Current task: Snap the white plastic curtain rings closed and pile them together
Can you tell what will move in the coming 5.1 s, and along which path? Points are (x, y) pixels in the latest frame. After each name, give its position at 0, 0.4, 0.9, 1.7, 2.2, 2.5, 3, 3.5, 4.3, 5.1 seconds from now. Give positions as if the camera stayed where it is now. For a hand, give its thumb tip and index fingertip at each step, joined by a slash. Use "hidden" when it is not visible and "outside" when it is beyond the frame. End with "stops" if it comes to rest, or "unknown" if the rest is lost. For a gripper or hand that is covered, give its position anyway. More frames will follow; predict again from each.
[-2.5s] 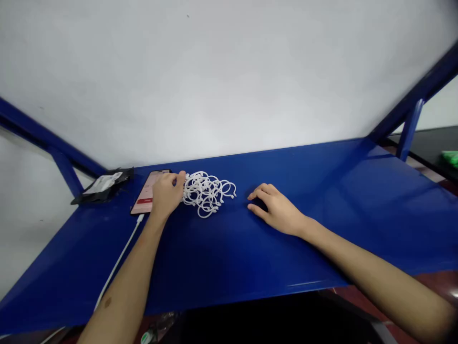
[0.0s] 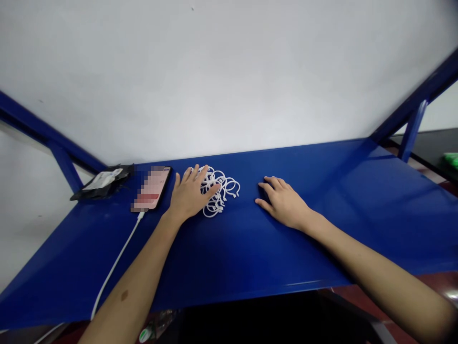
white plastic curtain ring: hidden hidden hidden hidden (241, 199) (247, 204) (250, 215) (251, 223) (285, 183) (285, 183)
left hand: (217, 186)/(207, 166) (220, 184)/(210, 164) (264, 247)/(266, 231) (235, 202)/(235, 193) (241, 203)/(243, 204) (242, 204)/(243, 207) (247, 207)/(243, 205) (248, 209)/(239, 211) (232, 202)/(227, 185) (233, 200)/(225, 187)
right hand: (257, 200)/(260, 184) (257, 200)/(260, 184) (258, 199)/(260, 184) (257, 200)/(260, 184) (248, 211)/(242, 193) (252, 203)/(250, 198) (249, 208)/(247, 208) (251, 215)/(250, 221) (248, 199)/(241, 184) (249, 209)/(250, 210)

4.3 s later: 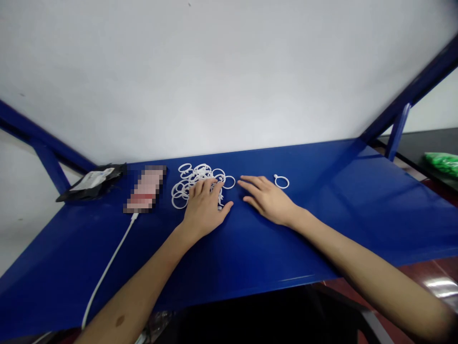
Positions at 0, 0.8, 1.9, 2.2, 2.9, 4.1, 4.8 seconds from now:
white plastic curtain ring: hidden (241, 200) (244, 216) (244, 220) (279, 177) stops
white plastic curtain ring: (228, 182) (228, 182) (228, 182) (228, 182) (228, 182) (245, 191) (247, 212)
left hand: (229, 200)/(224, 184) (229, 199)/(222, 186) (241, 200)/(238, 203) (240, 202)/(237, 209) (230, 200)/(228, 194) (231, 199)/(227, 190) (244, 206)/(242, 208)
right hand: (245, 197)/(238, 183) (246, 208)/(247, 209) (245, 212)/(245, 216) (245, 218)/(247, 224) (281, 172)/(280, 172) (249, 201)/(245, 199) (249, 206)/(244, 208)

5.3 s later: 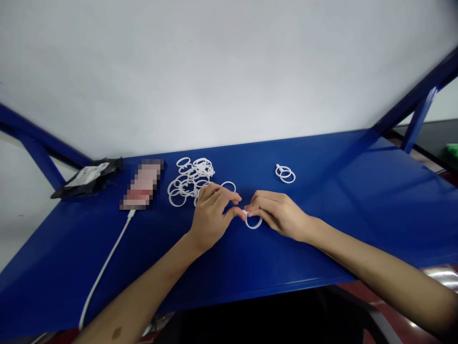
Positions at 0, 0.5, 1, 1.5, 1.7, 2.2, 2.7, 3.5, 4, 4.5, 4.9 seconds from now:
white plastic curtain ring: (253, 220) (285, 170) stops
white plastic curtain ring: (228, 188) (236, 192) (246, 197) (254, 200) (252, 212) (251, 207) (254, 217) (286, 173) (291, 193) stops
white plastic curtain ring: hidden hidden hidden hidden hidden hidden hidden (219, 204) (239, 201) (244, 208) (243, 210)
white plastic curtain ring: hidden hidden hidden hidden hidden hidden hidden hidden (226, 215) (234, 220) (234, 220)
left hand: (243, 201)/(239, 201) (236, 198)/(236, 200) (240, 200)/(244, 205) (249, 209)/(247, 185) (244, 204)/(248, 201) (246, 203)/(240, 205) (251, 211)/(241, 211) (218, 197)/(223, 199) (234, 192)/(235, 193) (241, 199)/(246, 200) (241, 199)/(244, 200)
right hand: (252, 211)/(245, 216) (285, 163)/(283, 161) (253, 192)/(250, 186) (253, 193)/(251, 195) (247, 207)/(245, 210) (254, 199)/(249, 196) (253, 207)/(249, 210) (290, 161)/(284, 158) (247, 202)/(241, 192) (244, 202)/(242, 202) (244, 202)/(243, 202)

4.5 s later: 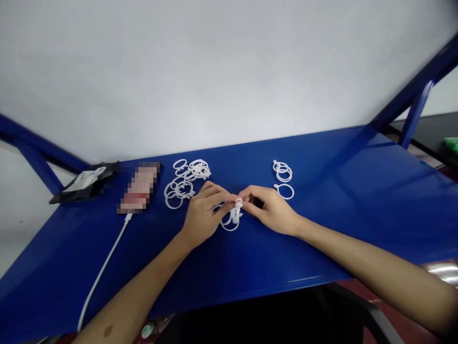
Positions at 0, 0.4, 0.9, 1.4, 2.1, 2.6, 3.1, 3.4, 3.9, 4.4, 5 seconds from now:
white plastic curtain ring: (238, 209) (236, 211) (244, 206) (246, 213) (278, 172) (272, 181) stops
white plastic curtain ring: (230, 221) (230, 221) (230, 221) (230, 221) (234, 218) (232, 214) (238, 212) (244, 215) (252, 193) (266, 185) (283, 174)
white plastic curtain ring: hidden (221, 226) (221, 226) (221, 226) (221, 226) (221, 226) (221, 226) (221, 226) (221, 226) (225, 221) (235, 217)
left hand: (237, 200)/(241, 201) (236, 199)/(239, 201) (232, 200)/(241, 196) (239, 204)/(235, 206) (245, 218)/(240, 206) (242, 207)/(240, 207) (235, 200)/(233, 199) (236, 199)/(232, 200) (229, 200)/(232, 202) (231, 211)/(232, 214) (237, 203)/(239, 203)
right hand: (239, 203)/(237, 203) (239, 203)/(238, 203) (243, 197)/(240, 196) (243, 205)/(242, 209) (277, 160)/(273, 161) (271, 164)/(269, 161) (240, 206)/(236, 202) (242, 206)/(242, 209) (253, 186)/(246, 186) (262, 177)/(255, 169) (236, 214)/(236, 203)

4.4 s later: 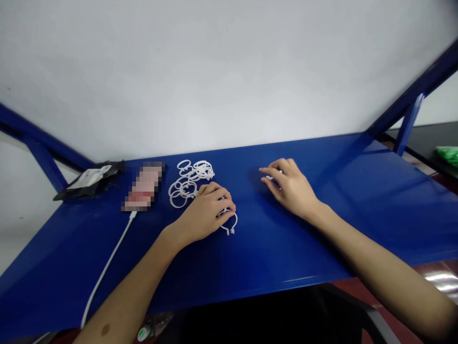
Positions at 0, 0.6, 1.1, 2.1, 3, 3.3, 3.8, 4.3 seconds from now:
white plastic curtain ring: (268, 186) (285, 177) (285, 177) (285, 177) (285, 177) (285, 177) hidden hidden
white plastic curtain ring: (228, 221) (239, 216) (244, 194) (248, 204) (250, 216) (252, 209) (283, 170) (282, 171)
white plastic curtain ring: hidden hidden hidden (230, 213) (230, 213) (230, 213) (222, 210) (242, 208)
left hand: (234, 211)/(235, 214) (240, 204)/(242, 204) (235, 202)/(241, 199) (239, 201)/(240, 201) (242, 204)/(238, 211) (243, 203)/(238, 205) (243, 209)/(240, 210) (238, 198)/(234, 200)
right hand: (264, 179)/(258, 172) (239, 214)/(239, 203) (247, 192)/(249, 186) (249, 197)/(248, 194) (248, 208)/(246, 212) (251, 203)/(245, 205) (280, 164)/(276, 161) (245, 206)/(238, 198)

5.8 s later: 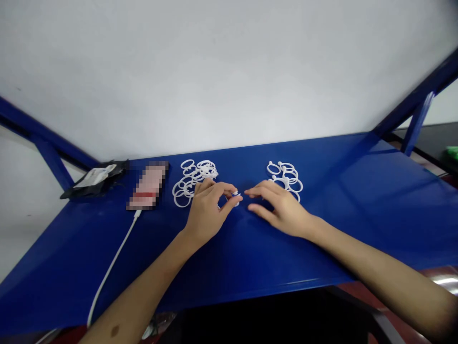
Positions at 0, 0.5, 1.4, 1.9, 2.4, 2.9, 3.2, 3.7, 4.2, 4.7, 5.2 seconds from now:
white plastic curtain ring: (233, 197) (248, 209) (264, 188) (277, 178) (277, 178) (277, 178) (277, 178) hidden hidden hidden hidden
white plastic curtain ring: hidden hidden (217, 209) (224, 214) (244, 202) (249, 199) (252, 199) (261, 187) (252, 212) (256, 198) (276, 174)
white plastic curtain ring: hidden hidden (215, 216) (222, 219) (232, 207) (241, 208) (247, 208) (242, 213) (237, 215) (237, 215) (240, 209)
left hand: (239, 194)/(235, 192) (246, 200)/(237, 207) (228, 194)/(232, 196) (231, 210)/(230, 215) (235, 196)/(233, 198) (252, 220)/(237, 217) (252, 220)/(248, 223) (252, 225)/(240, 225) (244, 199)/(236, 205) (241, 202)/(236, 197) (238, 200)/(235, 201)
right hand: (251, 206)/(246, 195) (254, 203)/(248, 200) (266, 182)/(257, 182) (280, 168)/(273, 160) (246, 212)/(246, 205) (254, 198)/(249, 190) (255, 192)/(252, 187) (264, 180)/(260, 177) (252, 201)/(247, 203) (259, 191)/(252, 192) (270, 177)/(266, 171)

